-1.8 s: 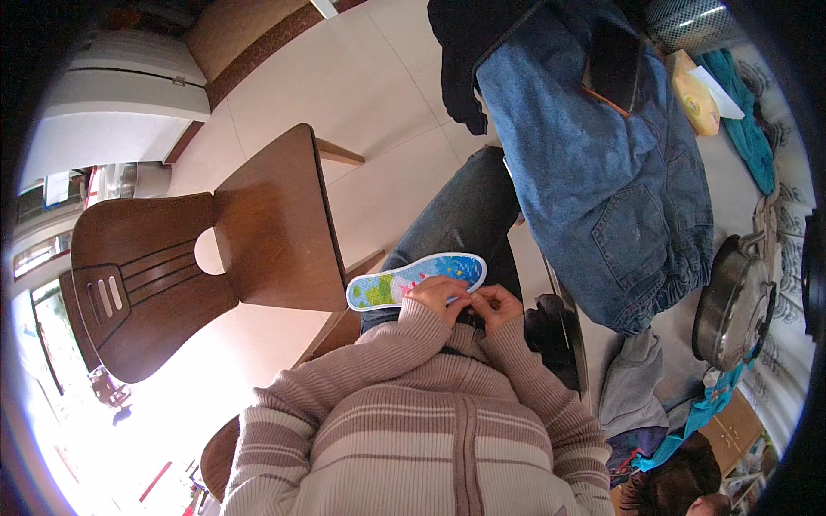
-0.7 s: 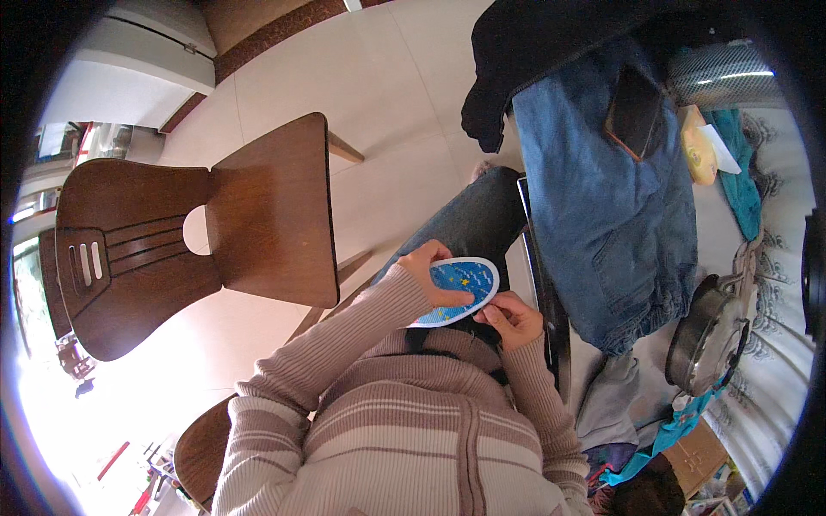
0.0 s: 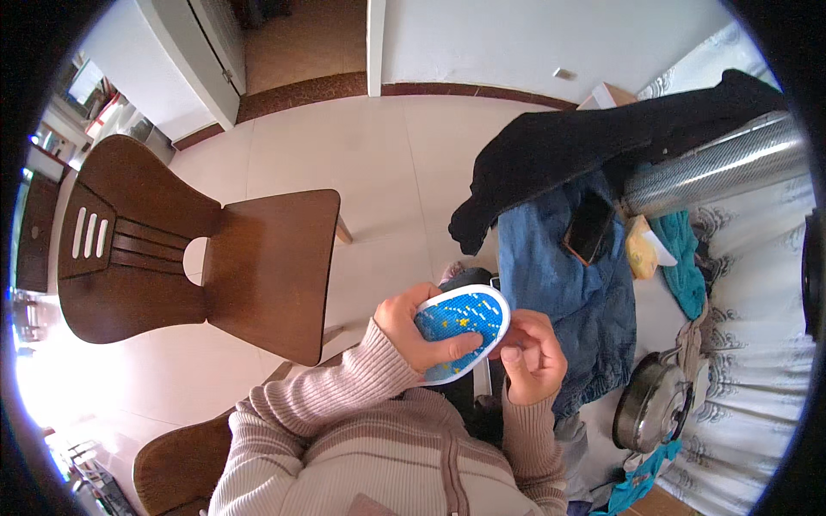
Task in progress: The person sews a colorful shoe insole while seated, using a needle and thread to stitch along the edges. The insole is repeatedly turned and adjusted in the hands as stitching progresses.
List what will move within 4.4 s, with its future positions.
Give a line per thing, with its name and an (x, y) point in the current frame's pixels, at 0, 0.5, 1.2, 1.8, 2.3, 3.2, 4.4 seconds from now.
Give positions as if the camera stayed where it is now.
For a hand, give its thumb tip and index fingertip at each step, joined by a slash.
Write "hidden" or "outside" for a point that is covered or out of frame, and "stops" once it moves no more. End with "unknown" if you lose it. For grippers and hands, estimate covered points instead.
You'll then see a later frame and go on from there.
colorful embroidered insole: (452, 338) (451, 351) (469, 361) (458, 346) (469, 366) (466, 372) (478, 372)
needle with blue thread: hidden (504, 324) (508, 348) (567, 342) (520, 337) (507, 327) hidden
left hand: (476, 344)/(439, 319) (479, 339)/(464, 314) (494, 335)/(480, 311) (473, 308)/(460, 284) (486, 331)/(482, 315) (488, 341)/(473, 311) (488, 334)/(477, 317)
right hand: (500, 345)/(510, 323) (510, 327)/(518, 309) (519, 353)/(519, 364) (623, 344)/(613, 326) (541, 346)/(545, 336) (526, 350)/(527, 335) (529, 309)/(501, 312)

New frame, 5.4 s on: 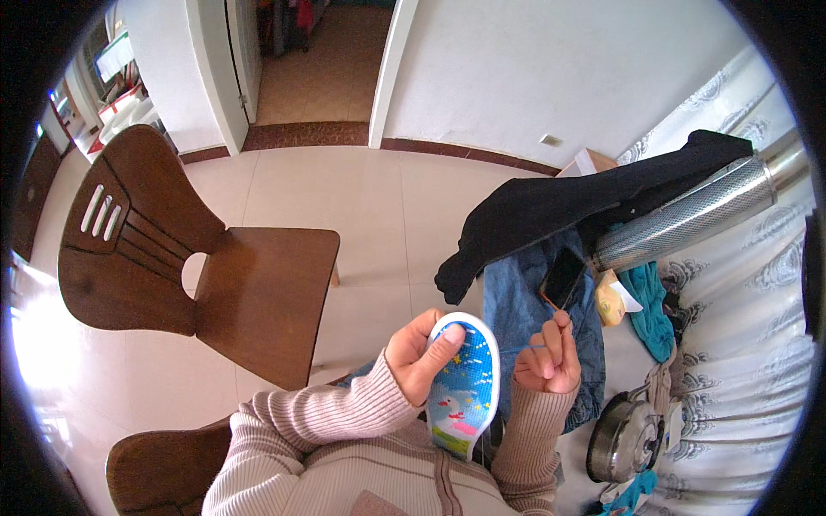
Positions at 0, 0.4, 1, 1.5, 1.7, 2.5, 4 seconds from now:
colorful embroidered insole: (462, 383) (423, 400) (400, 400) (402, 404) (405, 402) (445, 404) (462, 377)
needle with blue thread: (534, 347) (450, 381) (416, 385) (422, 385) (422, 384) (460, 373) (488, 354)
left hand: (457, 331)/(462, 342) (368, 294)/(408, 355) (362, 304)/(406, 371) (363, 307)/(409, 370) (367, 307)/(410, 370) (436, 327)/(439, 347) (467, 344)/(459, 338)
right hand: (570, 324)/(562, 321) (460, 393)/(457, 380) (430, 401)/(418, 389) (431, 412)/(430, 390) (438, 408)/(422, 393) (471, 399)/(467, 378) (497, 356)/(496, 355)

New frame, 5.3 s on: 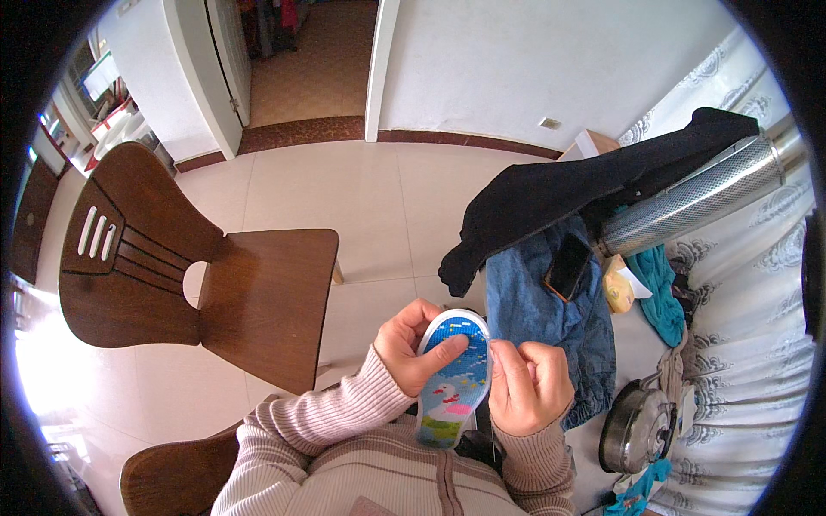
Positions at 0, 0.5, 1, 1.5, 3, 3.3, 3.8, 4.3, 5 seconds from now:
colorful embroidered insole: (454, 377) (452, 373) (456, 341) (463, 363) (417, 393) (415, 393) (418, 395) (452, 385) (454, 386)
needle with blue thread: (488, 341) (486, 338) hidden hidden hidden hidden hidden (484, 364) (486, 369)
left hand: (464, 342)/(449, 329) (464, 341)/(451, 329) (467, 349)/(456, 338) (458, 339)/(454, 330) (395, 323)/(407, 353) (392, 323)/(405, 352) (399, 329)/(412, 351) (449, 331)/(447, 339) (459, 344)/(450, 343)
right hand: (504, 357)/(502, 340) (501, 358)/(499, 341) (493, 339)/(508, 327) (501, 325)/(481, 323) (443, 393)/(443, 377) (441, 394)/(443, 377) (439, 398)/(441, 380) (480, 361)/(484, 351) (488, 371)/(497, 359)

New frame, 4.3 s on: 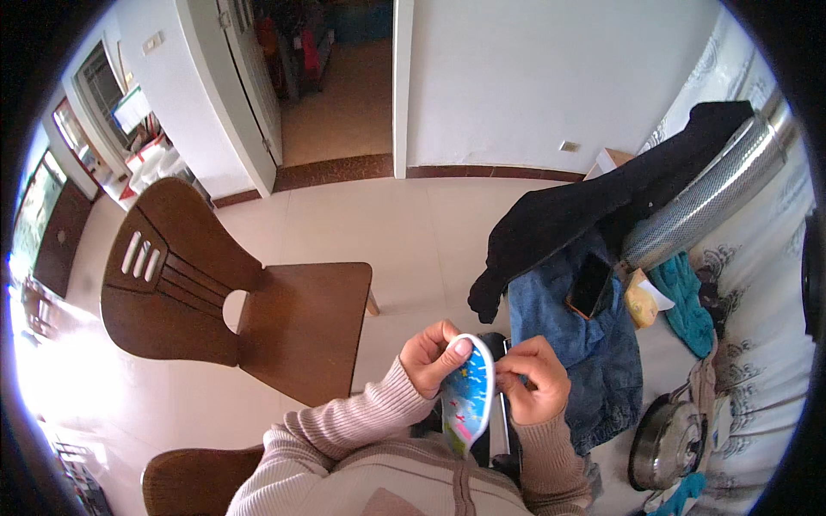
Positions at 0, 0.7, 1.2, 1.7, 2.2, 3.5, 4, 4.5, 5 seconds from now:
colorful embroidered insole: (467, 393) (469, 394) (471, 396) (471, 393) (473, 396) (476, 373) (476, 391) (458, 416) (440, 419)
needle with blue thread: (497, 374) (499, 378) (485, 395) (520, 407) (510, 366) (506, 359) (507, 372) (509, 386) (450, 390)
left hand: (463, 344)/(463, 352) (473, 355)/(466, 356) (482, 368)/(475, 350) (482, 364)/(479, 357) (484, 371)/(483, 364) (483, 369)/(475, 349) (485, 365)/(481, 363) (435, 358)/(443, 377) (411, 352)/(425, 382)
right hand: (494, 372)/(495, 361) (501, 381)/(507, 368) (494, 414)/(504, 414) (535, 421)/(549, 413) (522, 374)/(522, 363) (508, 368)/(517, 364) (516, 366)/(501, 366) (554, 366)/(542, 361) (460, 408)/(451, 393)

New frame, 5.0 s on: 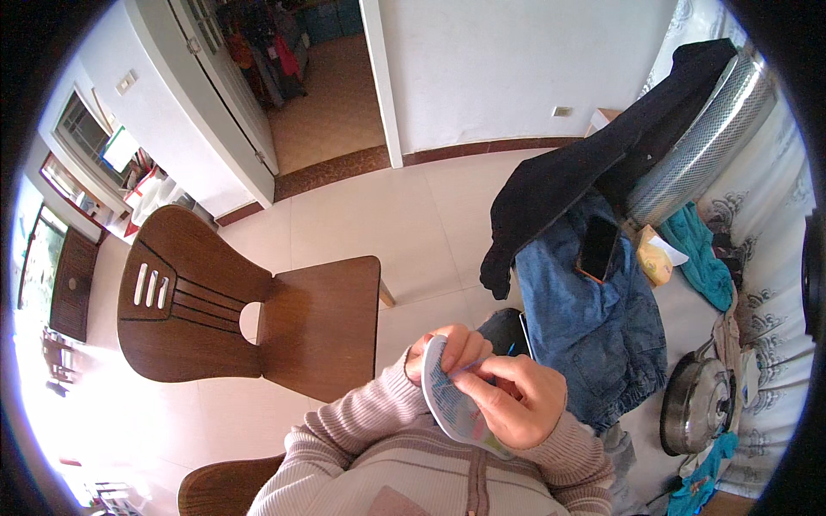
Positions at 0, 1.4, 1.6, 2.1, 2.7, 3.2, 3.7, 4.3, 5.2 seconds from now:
colorful embroidered insole: (454, 402) (497, 387) (493, 382) (492, 379) (491, 381) (490, 383) (489, 382) (489, 383) (486, 364)
needle with blue thread: (458, 373) hidden (520, 349) (526, 383) (544, 374) (519, 346) (512, 343) (509, 343) hidden
left hand: (417, 338)/(435, 367) (496, 353)/(488, 347) (495, 352)/(486, 343) (501, 360)/(500, 348) (497, 353)/(497, 349) (496, 358)/(500, 351) (496, 357)/(493, 346) (497, 356)/(491, 340) (486, 347)/(487, 343)
right hand: (472, 389)/(458, 376) (535, 357)/(537, 351) (533, 361)/(525, 347) (537, 393)/(542, 402) (569, 377)/(577, 364) (539, 361)/(527, 342) (532, 362)/(523, 344) (531, 366)/(521, 343) (525, 334)/(505, 336)

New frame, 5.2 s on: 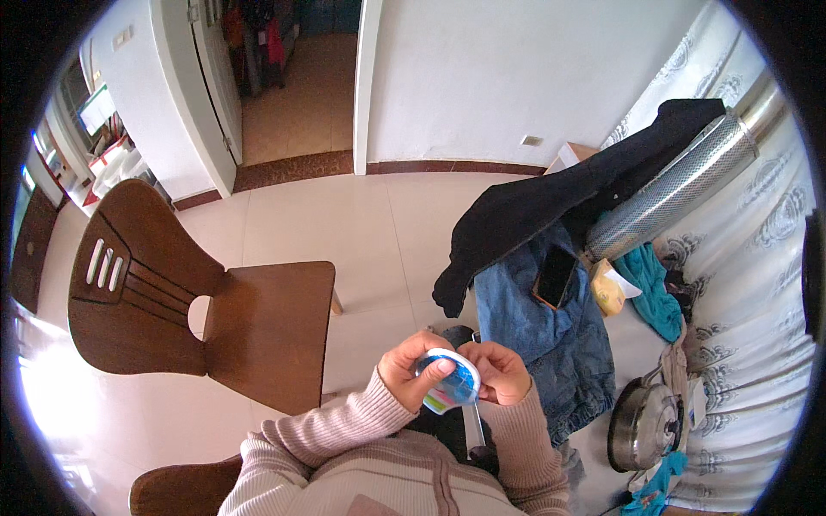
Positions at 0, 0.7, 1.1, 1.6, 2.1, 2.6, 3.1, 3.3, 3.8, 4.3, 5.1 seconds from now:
colorful embroidered insole: (449, 381) (447, 419) (444, 414) (439, 414) (474, 410) (469, 409) (464, 405) (464, 405) (468, 405) (466, 402) (462, 384)
needle with blue thread: hidden (460, 384) (462, 389) (454, 389) (474, 384) (491, 379) (508, 424) (513, 402) (497, 380) (492, 375) hidden
left hand: (451, 364)/(451, 360) (418, 352)/(427, 378) (418, 351)/(430, 380) (426, 362)/(435, 378) (477, 367)/(471, 369) (476, 378)/(466, 370) (472, 378)/(459, 365) (470, 379)/(457, 365) (471, 379)/(457, 366) (470, 379)/(460, 365) (463, 371)/(454, 364)
right hand: (487, 353)/(467, 354) (470, 399)/(469, 380) (470, 405)/(467, 395) (460, 411)/(455, 398) (491, 381)/(495, 371) (495, 391)/(496, 385) (505, 440)/(515, 448) (511, 419)/(517, 405) (506, 397)/(506, 381) (507, 393)/(505, 377) (493, 384)/(501, 380)

